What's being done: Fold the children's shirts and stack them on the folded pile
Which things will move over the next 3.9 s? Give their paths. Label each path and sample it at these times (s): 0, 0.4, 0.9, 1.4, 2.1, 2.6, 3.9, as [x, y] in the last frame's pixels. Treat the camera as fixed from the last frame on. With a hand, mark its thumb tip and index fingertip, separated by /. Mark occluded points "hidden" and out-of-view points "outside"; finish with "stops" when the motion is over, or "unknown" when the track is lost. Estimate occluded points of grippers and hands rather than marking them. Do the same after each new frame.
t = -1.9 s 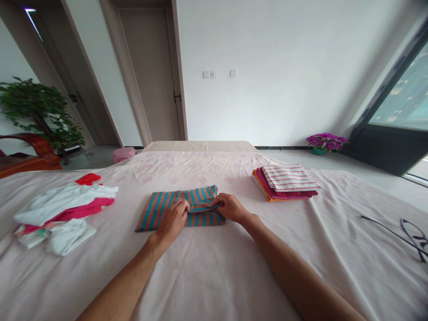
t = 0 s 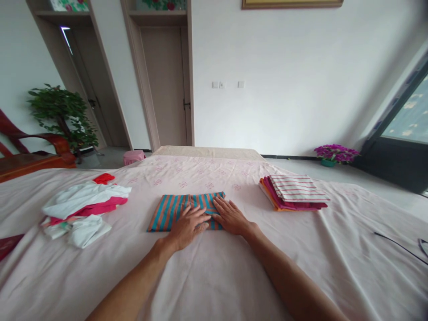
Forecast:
teal and orange striped shirt: [187, 207] [187, 211] [187, 209] [197, 210] [210, 210] [215, 211] [214, 212]
left hand: [205, 223]/[209, 215] [157, 204]/[154, 202] [167, 203]/[167, 203] [193, 193]/[192, 188] [199, 199]/[201, 191] [214, 206]/[209, 196] [205, 211]/[203, 200]
right hand: [215, 217]/[212, 202] [211, 217]/[210, 201] [188, 226]/[188, 207] [203, 204]/[198, 198] [213, 198]/[210, 195] [222, 196]/[222, 185] [220, 193]/[223, 191]

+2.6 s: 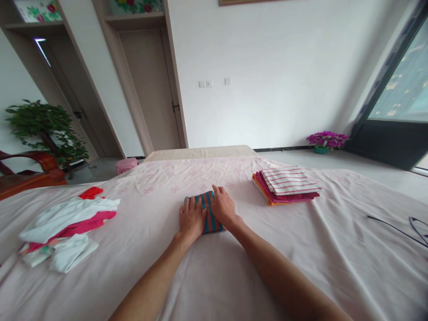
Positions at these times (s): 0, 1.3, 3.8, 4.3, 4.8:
teal and orange striped shirt: [207, 213] [206, 214] [231, 199] [238, 187] [237, 184]
left hand: [206, 208]/[201, 199] [196, 215]/[194, 203] [178, 210]/[177, 201] stops
right hand: [213, 197]/[212, 186] [212, 194]/[215, 191] [233, 183]/[229, 183] [232, 173]/[227, 171] [243, 200]/[231, 187]

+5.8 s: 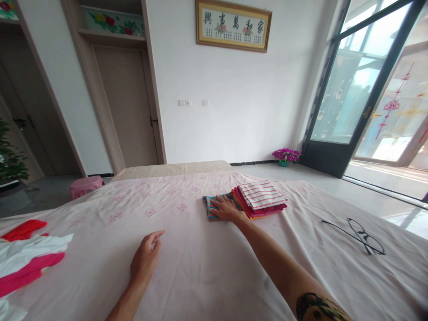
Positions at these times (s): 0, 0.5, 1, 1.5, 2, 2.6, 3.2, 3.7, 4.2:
white CHINA print shirt: [30, 251] [30, 251] [30, 251] outside outside [117, 265] [123, 262] [123, 262] [124, 258]
left hand: [158, 240]/[163, 233] [158, 239]/[165, 235] [155, 241]/[162, 231] [17, 260]/[21, 247] [41, 205]/[45, 199] [156, 264]/[160, 248] stops
right hand: [210, 210]/[210, 201] [205, 204]/[210, 197] [195, 220]/[196, 210] [191, 233]/[190, 223] [192, 233]/[190, 223] [218, 234]/[211, 222] [265, 205]/[261, 207] [258, 196]/[260, 200] [258, 195]/[262, 197]

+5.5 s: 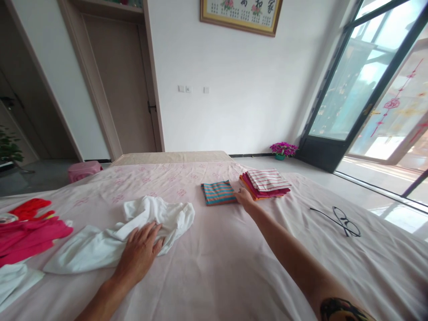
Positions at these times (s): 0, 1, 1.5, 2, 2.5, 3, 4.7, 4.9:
teal and orange striped shirt: [219, 193] [225, 189] [229, 189] stops
white CHINA print shirt: [132, 231] [134, 228] [141, 228] [142, 226] [138, 230] [165, 232] [189, 206] [188, 209]
left hand: [160, 239]/[163, 226] [160, 237]/[163, 225] [126, 230]/[123, 226] [127, 231]/[127, 229] [125, 229]/[127, 226] [134, 228]/[141, 221] [137, 209]/[136, 210] [118, 204]/[121, 203]
right hand: [232, 192]/[235, 192] [225, 187]/[226, 181] [205, 210]/[202, 203] [203, 215]/[198, 209] [190, 217]/[178, 214] [229, 229]/[221, 232] [207, 212]/[203, 206] [210, 216]/[205, 217]

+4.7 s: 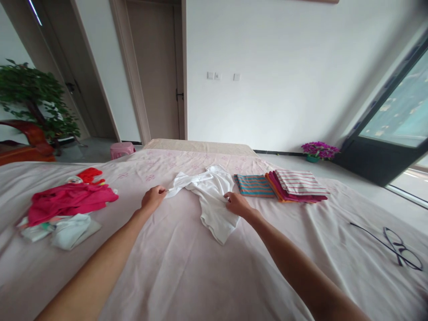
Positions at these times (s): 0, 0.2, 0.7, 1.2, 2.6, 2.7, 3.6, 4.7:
white CHINA print shirt: [211, 196] [212, 199] [195, 205] [185, 197] [191, 203] stops
left hand: [167, 191]/[165, 191] [153, 184]/[154, 183] [139, 198]/[136, 200] [122, 175]/[115, 175] [115, 234]/[119, 237] unknown
right hand: [230, 206]/[225, 198] [234, 210]/[229, 210] [220, 198]/[223, 194] [228, 168]/[231, 169] [251, 217]/[243, 218] [241, 204]/[234, 205] [215, 184]/[219, 176] [230, 206]/[226, 197]

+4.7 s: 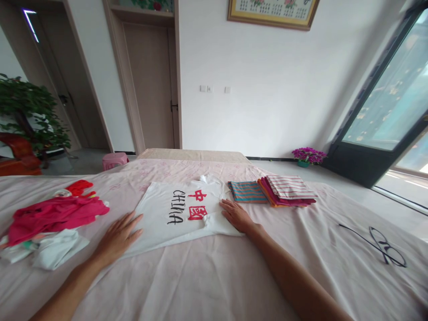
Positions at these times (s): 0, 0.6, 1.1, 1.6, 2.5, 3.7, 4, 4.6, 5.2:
white CHINA print shirt: [184, 212] [184, 212] [184, 204] [185, 200] [185, 210] stops
left hand: [139, 230]/[141, 216] [130, 259]/[139, 242] [131, 220]/[132, 219] [140, 209]/[137, 201] [133, 223]/[136, 219] [127, 225]/[132, 219] [164, 229]/[173, 225] [245, 255]/[245, 233] [189, 231]/[194, 220]
right hand: [224, 212]/[220, 204] [227, 209]/[226, 209] [229, 191]/[230, 192] [232, 199]/[233, 201] [230, 204]/[232, 203] [242, 226]/[238, 217] [233, 206]/[237, 212] [228, 198]/[228, 199] [214, 219]/[213, 206]

